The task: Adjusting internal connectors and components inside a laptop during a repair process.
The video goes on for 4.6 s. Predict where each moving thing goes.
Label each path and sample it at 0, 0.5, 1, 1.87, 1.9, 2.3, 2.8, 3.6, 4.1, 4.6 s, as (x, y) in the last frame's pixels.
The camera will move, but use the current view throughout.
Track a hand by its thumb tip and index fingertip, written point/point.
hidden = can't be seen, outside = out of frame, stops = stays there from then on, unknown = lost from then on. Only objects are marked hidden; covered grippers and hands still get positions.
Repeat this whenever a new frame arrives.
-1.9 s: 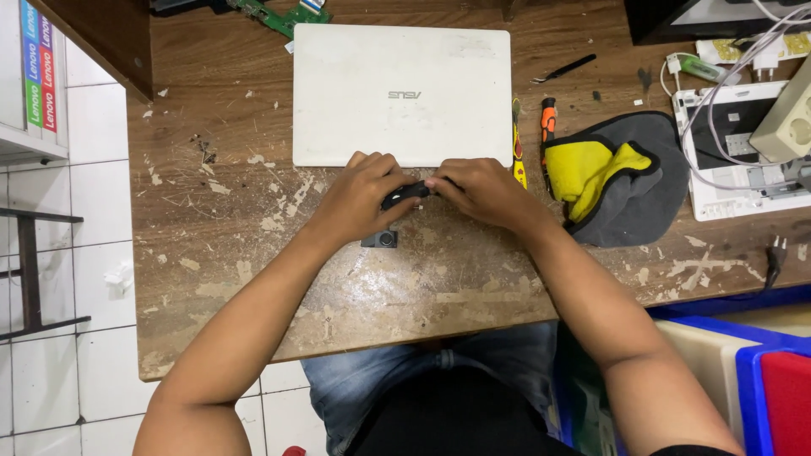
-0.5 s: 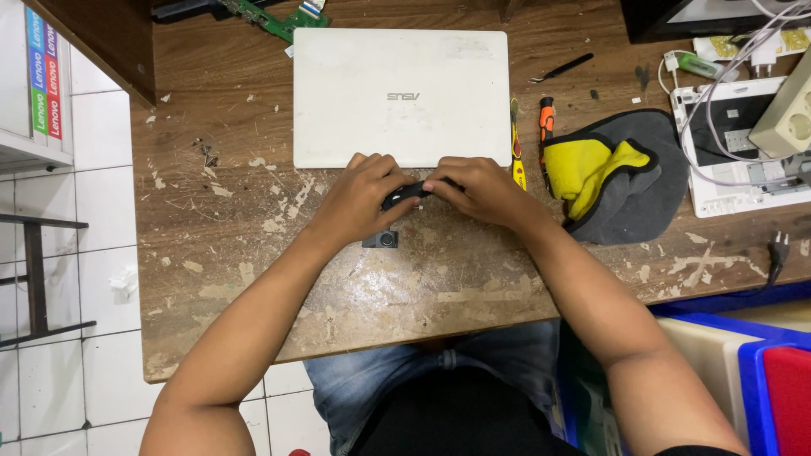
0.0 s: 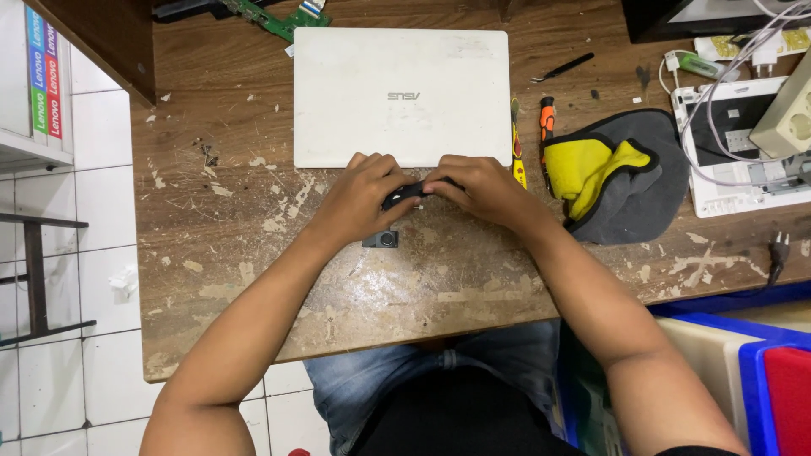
white ASUS laptop: (402, 98) (402, 98) (402, 98) (406, 100) (407, 99) (401, 120) (394, 133) (392, 126) (394, 123) (385, 115)
yellow toothbrush: (517, 144) (517, 144) (517, 144) (510, 173) (510, 173) (505, 196) (507, 191) (489, 179) stops
left hand: (416, 202)/(413, 187) (415, 203)/(412, 188) (415, 202)/(411, 188) (347, 150)/(289, 107) (347, 151)/(288, 109) (338, 175)/(288, 138) (344, 218)/(279, 154) (339, 210)/(284, 154) (335, 209)/(294, 171) (336, 214)/(288, 158)
right hand: (425, 185)/(426, 186) (430, 184)/(437, 190) (427, 194)/(447, 201) (473, 174)/(521, 122) (472, 177)/(522, 123) (476, 194)/(513, 156) (483, 198)/(510, 149) (481, 191)/(501, 145) (493, 169)/(511, 133) (520, 11)/(542, 37)

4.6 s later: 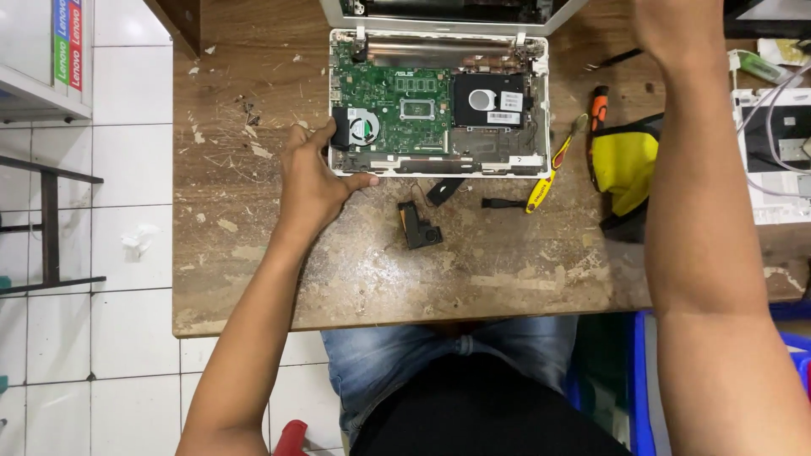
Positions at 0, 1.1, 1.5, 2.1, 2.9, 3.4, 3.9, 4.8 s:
long black speaker module: (444, 190) (441, 194) (439, 222) (440, 233) (479, 158) (500, 148) (503, 140) (487, 167)
L-shaped black speaker module: (417, 228) (417, 228) (417, 228) (414, 238) (433, 192) (447, 172) (425, 139) (409, 124)
left hand: (375, 190)/(331, 128) (381, 190)/(334, 123) (364, 152)/(344, 126) (428, 261)/(414, 210) (407, 162)/(400, 121) (445, 198)/(450, 130) (413, 147)/(416, 111) (405, 142)/(396, 94)
right hand: outside/(617, 21) (449, 193)/(443, 172) (431, 234)/(425, 216) (440, 255)/(421, 214) (461, 159)/(449, 155) (466, 138)/(461, 143) (472, 131)/(470, 132) (477, 129)/(459, 123)

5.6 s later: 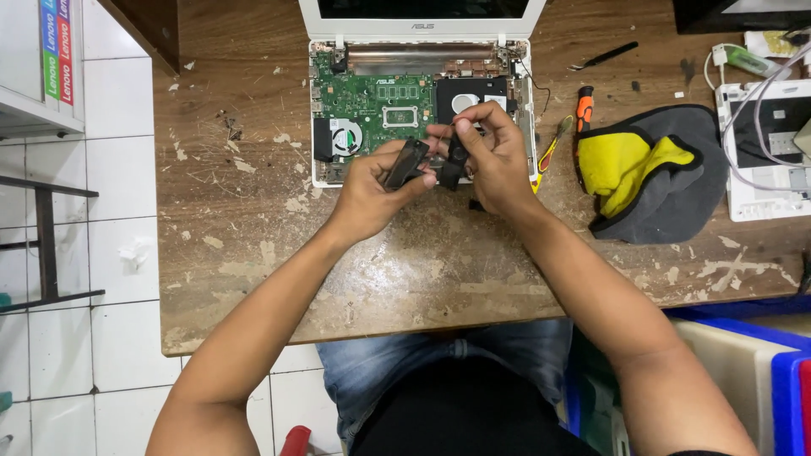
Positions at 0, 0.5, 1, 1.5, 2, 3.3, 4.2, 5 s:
long black speaker module: (454, 161) (429, 148) (401, 122) (401, 120) (386, 131) (372, 166) (373, 160) (380, 166)
L-shaped black speaker module: (407, 165) (404, 175) (395, 164) (414, 161) (479, 118) (467, 147) (465, 150) (462, 152)
left hand: (440, 185)/(435, 171) (430, 178)/(442, 175) (401, 154)/(421, 127) (424, 176)/(413, 116) (376, 140)/(379, 118) (386, 193)/(384, 158) (394, 176)/(386, 153) (399, 178)/(394, 161)
right hand: (461, 118)/(457, 118) (450, 132)/(446, 131) (419, 185)/(417, 159) (413, 192)/(409, 146) (482, 125)/(480, 97) (474, 151)/(468, 131) (481, 175)/(475, 140) (478, 182)/(470, 141)

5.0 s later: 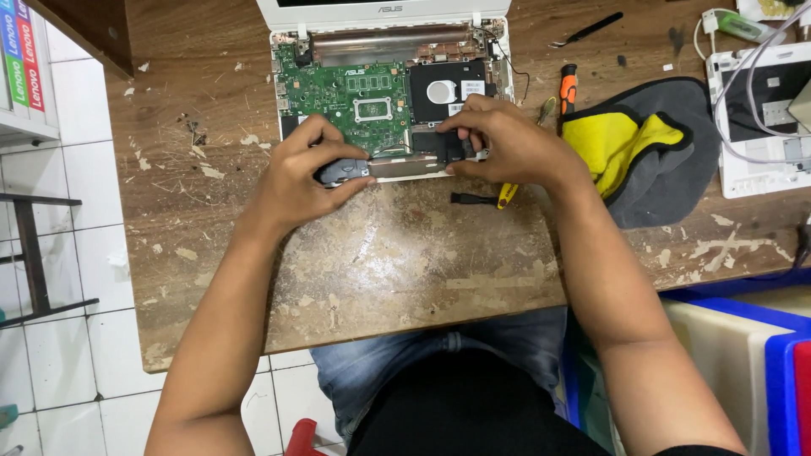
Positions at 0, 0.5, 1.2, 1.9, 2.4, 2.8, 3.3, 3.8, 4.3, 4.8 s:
long black speaker module: (342, 171) (340, 168) (314, 176) (330, 167) stops
left hand: (373, 177)/(366, 159) (363, 174)/(365, 159) (400, 168)/(413, 159) (409, 162)/(417, 164) (410, 157)/(417, 165) (409, 159)/(414, 167) (414, 153)/(413, 166) stops
right hand: (458, 176)/(447, 132) (458, 164)/(444, 131) (452, 158)/(438, 142) (447, 158)/(441, 149) (444, 155)/(441, 152) (447, 159)/(447, 160) (439, 155)/(444, 156) stops

